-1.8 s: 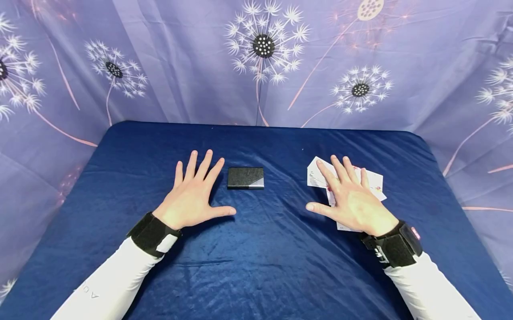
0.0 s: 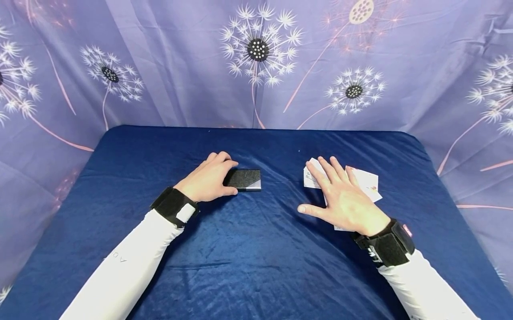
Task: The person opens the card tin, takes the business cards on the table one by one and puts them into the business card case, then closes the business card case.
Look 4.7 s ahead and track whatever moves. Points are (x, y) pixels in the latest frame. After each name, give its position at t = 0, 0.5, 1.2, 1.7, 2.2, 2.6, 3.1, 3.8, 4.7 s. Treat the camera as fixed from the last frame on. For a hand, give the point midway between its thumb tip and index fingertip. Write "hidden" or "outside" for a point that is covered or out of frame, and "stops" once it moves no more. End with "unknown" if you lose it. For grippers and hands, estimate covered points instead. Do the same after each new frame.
black and silver business card case: (243, 180) (243, 180) (245, 181) (254, 184) (267, 194) (271, 202) stops
left hand: (240, 178) (242, 181) (244, 181) (252, 185) (263, 196) (267, 204) (266, 207) (260, 207) (259, 209)
right hand: (307, 185) (306, 187) (303, 187) (301, 188) (293, 190) (286, 200) (286, 203) stops

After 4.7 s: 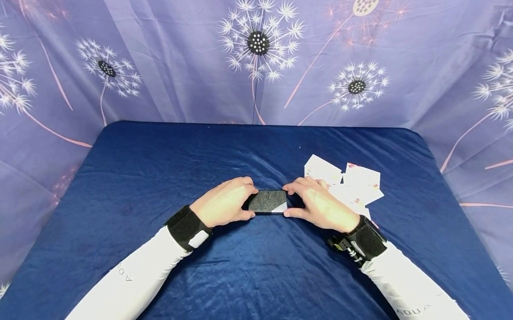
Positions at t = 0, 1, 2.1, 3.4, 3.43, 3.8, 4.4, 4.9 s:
left hand: (258, 207) (255, 193) (254, 173) (257, 195) stops
right hand: (286, 202) (290, 206) (288, 209) (288, 210) (288, 210) (288, 210) (302, 194) (323, 173)

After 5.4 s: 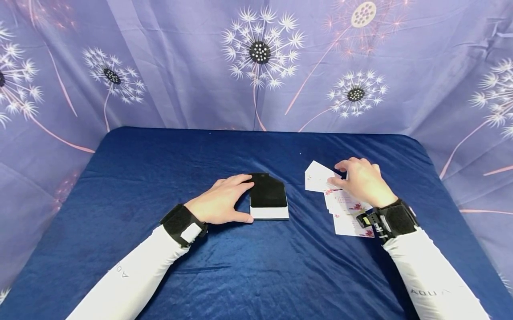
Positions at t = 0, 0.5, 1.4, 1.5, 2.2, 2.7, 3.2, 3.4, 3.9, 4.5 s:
white business card: (324, 175) (323, 175) (323, 169) (323, 167) (310, 161) (292, 164) (276, 172) (272, 176) (269, 185) (269, 188)
right hand: (335, 175) (335, 178) (342, 167) (342, 166) (330, 158) (311, 158) (294, 164) (289, 167) (285, 175) (284, 178)

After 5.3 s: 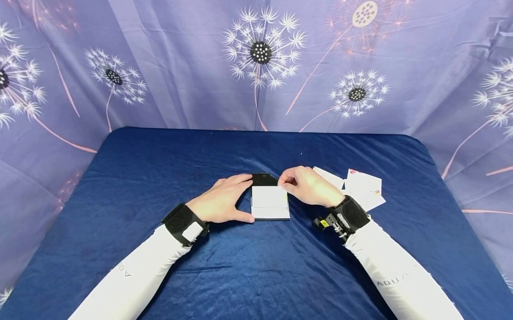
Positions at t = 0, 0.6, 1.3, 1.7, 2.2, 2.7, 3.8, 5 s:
white business card: (329, 178) (329, 178) (329, 178) (329, 178) (329, 178) (329, 178) (325, 178) (310, 172)
right hand: (284, 186) (284, 194) (285, 195) (296, 187) (325, 177) (336, 179) (338, 174) (327, 165)

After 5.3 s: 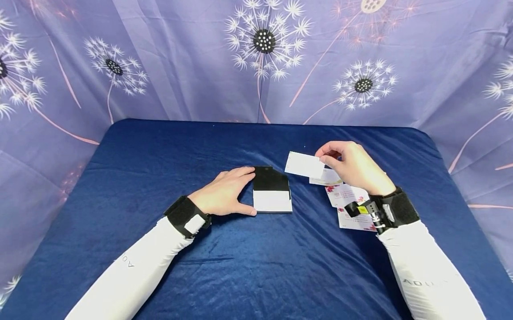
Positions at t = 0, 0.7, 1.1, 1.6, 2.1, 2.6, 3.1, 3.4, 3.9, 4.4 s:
white business card: (305, 165) (278, 174) (272, 178) (272, 186) (272, 191) (271, 196) stops
right hand: (322, 158) (293, 164) (285, 168) (286, 175) (285, 181) (284, 186) (283, 190) (283, 191) (289, 186) (319, 175)

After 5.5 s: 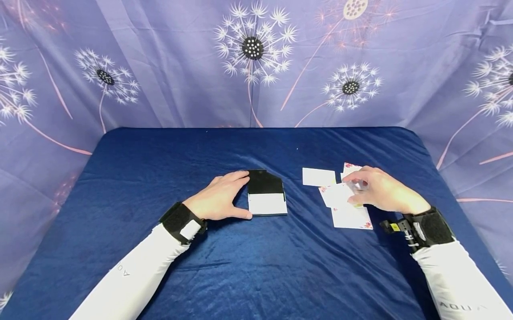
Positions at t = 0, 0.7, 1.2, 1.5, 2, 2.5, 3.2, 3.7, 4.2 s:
business card with red flowers: (338, 196) (341, 193) (338, 187) (330, 181) (316, 175) (293, 173) (272, 177) (266, 181) (265, 185)
right hand: (348, 192) (355, 184) (354, 177) (348, 171) (333, 164) (312, 163) (290, 167) (282, 170) (281, 174)

